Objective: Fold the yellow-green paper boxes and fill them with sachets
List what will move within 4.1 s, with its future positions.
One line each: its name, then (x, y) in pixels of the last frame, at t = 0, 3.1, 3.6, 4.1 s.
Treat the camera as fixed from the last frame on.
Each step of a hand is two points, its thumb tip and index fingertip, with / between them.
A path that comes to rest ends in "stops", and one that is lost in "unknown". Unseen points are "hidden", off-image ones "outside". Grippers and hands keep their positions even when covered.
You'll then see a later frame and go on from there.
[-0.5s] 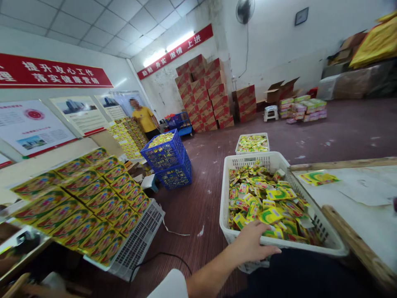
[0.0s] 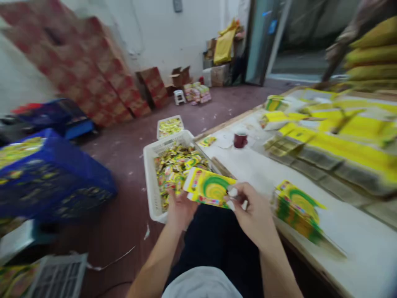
yellow-green paper box: hidden (215, 215) (226, 221) (229, 222)
left hand: (171, 185)/(197, 180) (223, 242)/(218, 208) (233, 243)/(231, 211) (234, 240)/(230, 214)

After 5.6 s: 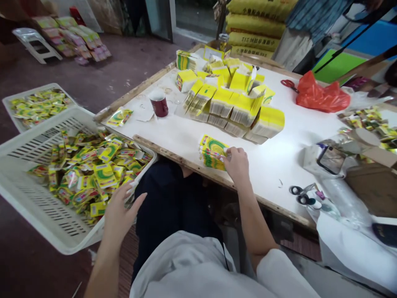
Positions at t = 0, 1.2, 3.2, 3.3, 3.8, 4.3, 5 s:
yellow-green paper box: (215, 148) (156, 201) (178, 192) (174, 192) (176, 195) hidden hidden
right hand: (222, 155)/(226, 153) (166, 213)/(167, 200) (178, 196)/(167, 180) (182, 195)/(171, 176) (182, 200)/(178, 185) (225, 159)/(226, 156) (216, 164)/(225, 157)

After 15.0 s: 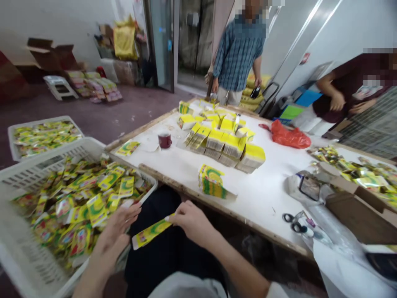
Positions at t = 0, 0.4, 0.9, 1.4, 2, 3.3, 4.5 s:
yellow-green paper box: (153, 232) (170, 217) (170, 219) (164, 226) hidden hidden hidden
yellow-green paper box: (212, 175) (212, 175) (212, 175) (212, 175) (215, 175) (153, 224) (178, 226)
left hand: (137, 229)/(137, 207) (175, 234)/(162, 208) (171, 235)/(165, 212) (163, 240)/(161, 217) (131, 216)/(116, 211) (133, 218)/(155, 212) (177, 243)/(178, 220)
right hand: (176, 219)/(166, 222) (178, 214)/(176, 199) (169, 221)/(164, 205) (176, 228)/(166, 223) (222, 182)/(225, 178) (160, 250)/(166, 230) (179, 219)/(170, 204)

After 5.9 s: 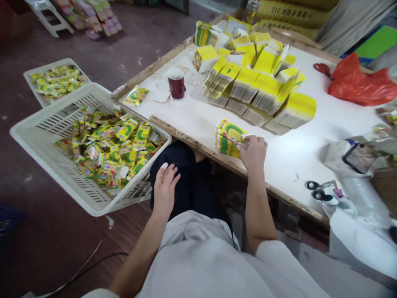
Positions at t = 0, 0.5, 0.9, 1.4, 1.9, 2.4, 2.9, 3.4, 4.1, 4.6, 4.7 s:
yellow-green paper box: (233, 132) (168, 177) (178, 178) (190, 176) (183, 180) (188, 180) hidden hidden hidden hidden hidden
yellow-green paper box: hidden (233, 132) (233, 132) (233, 132) (233, 132) (233, 132) (235, 132) (233, 133) (160, 171) (169, 178) (170, 177)
left hand: (171, 171)/(167, 167) (156, 178)/(178, 168) (167, 175)/(174, 172) (195, 191)/(186, 166) (189, 187)/(185, 166) (188, 189)/(185, 170) (145, 165)/(124, 161) (170, 170)/(161, 165) (149, 168)/(172, 166) (164, 169)/(167, 170) (165, 169)/(166, 169)
right hand: (239, 142)/(246, 141) (183, 195)/(188, 185) (200, 175)/(193, 175) (192, 174)/(196, 155) (191, 182)/(180, 169) (195, 186)/(190, 179) (242, 143)/(245, 138) (239, 142)/(245, 139) (175, 193)/(181, 178) (178, 191)/(176, 187) (181, 185)/(179, 183)

